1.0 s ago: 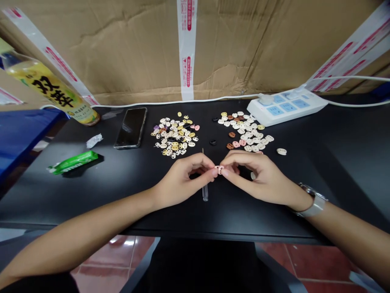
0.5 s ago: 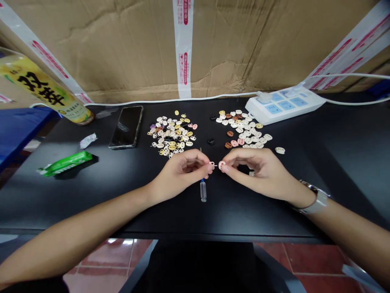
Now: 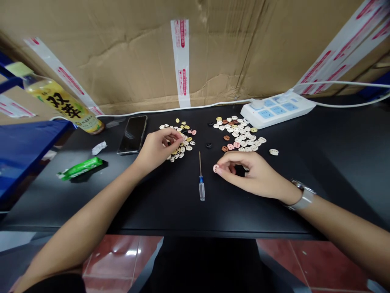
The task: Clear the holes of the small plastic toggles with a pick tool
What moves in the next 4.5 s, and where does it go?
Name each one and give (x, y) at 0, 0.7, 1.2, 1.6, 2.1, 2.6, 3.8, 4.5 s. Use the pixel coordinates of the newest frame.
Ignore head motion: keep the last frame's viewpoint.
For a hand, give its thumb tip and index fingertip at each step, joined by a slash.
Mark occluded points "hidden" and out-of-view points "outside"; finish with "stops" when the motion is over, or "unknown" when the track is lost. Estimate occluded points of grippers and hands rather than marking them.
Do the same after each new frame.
small blue-handled screwdriver: (201, 177) (201, 177) (208, 185) (210, 180) (215, 147) (248, 117) (248, 120) (231, 149)
pale pink plastic toggle: (216, 168) (206, 142) (191, 136) hidden hidden hidden hidden hidden
pink plastic toggle: hidden hidden hidden hidden hidden hidden (224, 153) (207, 164)
left hand: (183, 140)/(181, 141) (197, 181)/(205, 181) (203, 188)/(214, 183) (201, 179)/(209, 178) (202, 190)/(222, 193) (219, 161)/(224, 154) (219, 155)/(216, 153) (212, 163)/(207, 159)
right hand: (217, 172)/(218, 175) (207, 145)/(210, 148) (195, 135)/(197, 138) (214, 178)/(218, 176) (222, 158)/(220, 158) (254, 122)/(248, 127) (254, 127)/(251, 133) (231, 156)/(228, 157)

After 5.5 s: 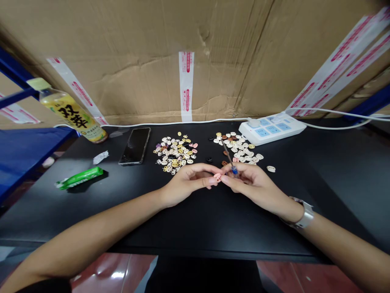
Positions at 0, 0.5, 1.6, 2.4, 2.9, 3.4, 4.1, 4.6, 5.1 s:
small blue-handled screwdriver: (233, 167) (235, 155) (234, 170) (234, 175) (233, 177) (226, 181) (231, 174) (232, 174) (227, 179)
pink plastic toggle: (218, 177) (207, 164) (206, 161) (205, 163) (207, 167) (204, 164) (199, 156) (205, 165) (204, 164)
left hand: (217, 181)/(222, 174) (207, 167)/(213, 159) (208, 166)/(213, 158) (208, 167)/(211, 160) (210, 170)/(212, 164) (209, 165)/(212, 169) (203, 159)/(205, 157) (206, 165)/(214, 163) (208, 166)/(212, 165)
right hand: (221, 180)/(219, 180) (239, 163)/(231, 161) (242, 175)/(234, 170) (240, 179)/(236, 178) (242, 182)/(234, 178) (237, 188)/(226, 179) (241, 180)/(235, 176) (243, 181)/(236, 180) (242, 191)/(229, 177)

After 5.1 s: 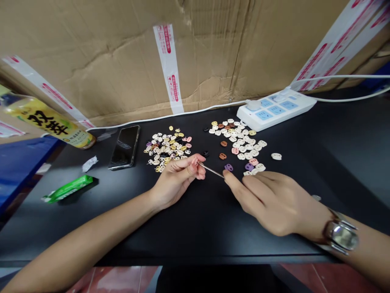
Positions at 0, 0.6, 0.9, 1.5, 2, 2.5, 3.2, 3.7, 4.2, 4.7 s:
small blue-handled screwdriver: (223, 177) (219, 173) (227, 171) (231, 163) (229, 169) (229, 169) (227, 174) (230, 171) (232, 171) (238, 157)
pink plastic toggle: (195, 162) (193, 157) (190, 151) (211, 173) (214, 179) (213, 178) (214, 190) (215, 185) (215, 183) (201, 166)
left hand: (199, 164)/(205, 162) (198, 160)/(205, 160) (195, 157)/(197, 149) (209, 177)/(214, 172) (210, 179)/(208, 186) (212, 183)/(214, 178) (219, 200)/(217, 190) (216, 196)/(221, 177) (215, 198)/(224, 173) (205, 176)/(207, 163)
right hand: (242, 189)/(225, 174) (232, 180)/(220, 174) (237, 176)/(233, 173) (223, 172)/(222, 175) (216, 182)/(219, 186) (215, 185)/(219, 184) (215, 197)/(223, 194) (215, 190)/(220, 191) (217, 188)/(217, 189) (232, 163)/(223, 170)

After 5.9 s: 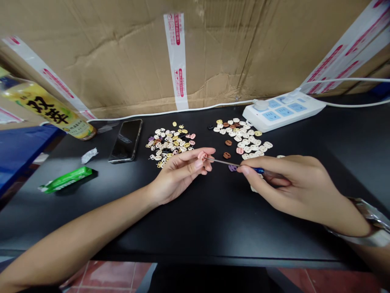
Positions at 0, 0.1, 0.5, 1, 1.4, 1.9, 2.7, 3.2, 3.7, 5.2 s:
small blue-handled screwdriver: (247, 168) (247, 168) (245, 171) (240, 174) (239, 177) (231, 180) (243, 174) (241, 175) (236, 175) (235, 165)
pink plastic toggle: (203, 156) (203, 157) (202, 159) (199, 161) (200, 164) (199, 161) (199, 160) (200, 161) (200, 162) (213, 172)
left hand: (205, 164)/(214, 151) (205, 163)/(213, 152) (206, 163)/(212, 153) (205, 163)/(209, 161) (207, 167)/(211, 167) (206, 166)/(210, 164) (205, 164)/(210, 161) (207, 165)/(213, 164) (209, 166)/(214, 164) (216, 175)/(218, 173)
right hand: (248, 171)/(244, 171) (247, 171)/(243, 171) (245, 174)/(242, 177) (244, 180)/(236, 177) (243, 180)/(236, 181) (239, 187)/(228, 184) (242, 182)/(239, 187) (245, 182)/(244, 190) (241, 182)/(233, 180) (219, 178)/(220, 179)

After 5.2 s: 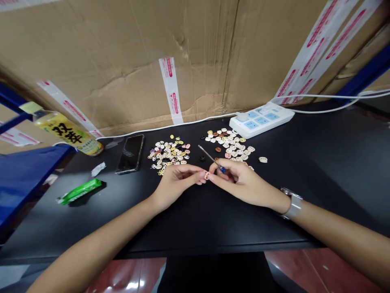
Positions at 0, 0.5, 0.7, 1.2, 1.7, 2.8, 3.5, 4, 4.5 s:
small blue-handled screwdriver: (221, 167) (222, 165) (224, 165) (215, 151) (200, 140) (241, 150) (228, 167) stops
pink plastic toggle: (206, 175) (199, 167) (189, 164) (191, 156) stops
pink plastic toggle: (208, 175) (210, 176) (211, 175) (204, 160) hidden hidden hidden hidden hidden
brown plastic toggle: hidden hidden hidden hidden hidden (222, 151) (212, 174) (208, 171) (215, 175)
left hand: (206, 176)/(208, 175) (199, 169)/(199, 170) (190, 166)/(191, 165) (202, 197)/(203, 196) (195, 178)/(194, 176) (220, 164)/(221, 159) (216, 182)/(212, 175) (207, 173)/(208, 172) (197, 189)/(199, 180)
right hand: (209, 178)/(210, 180) (211, 177)/(214, 180) (212, 175)/(214, 177) (204, 160)/(207, 163) (192, 145)/(194, 147) (231, 151)/(226, 155) (215, 180)/(216, 179) (217, 172)/(217, 177) (216, 177)/(217, 179)

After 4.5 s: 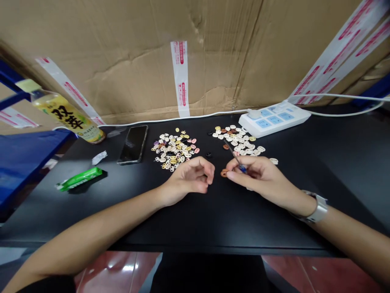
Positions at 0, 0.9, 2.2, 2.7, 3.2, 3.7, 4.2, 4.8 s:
brown plastic toggle: (224, 173) (226, 172) (228, 166) (229, 163) (228, 165) (227, 166) (223, 174) (216, 170)
left hand: (209, 187)/(207, 176) (216, 195)/(215, 198) (207, 164)/(222, 167) (209, 165)/(219, 172) (209, 166)/(220, 170) (210, 167)/(220, 171) (216, 171)/(222, 172) (216, 171)/(215, 171)
right hand: (226, 175)/(226, 177) (227, 173)/(226, 176) (229, 166)/(230, 170) (229, 163)/(231, 168) (229, 165)/(230, 170) (229, 167)/(229, 170) (225, 175)/(225, 177) (229, 169)/(228, 175)

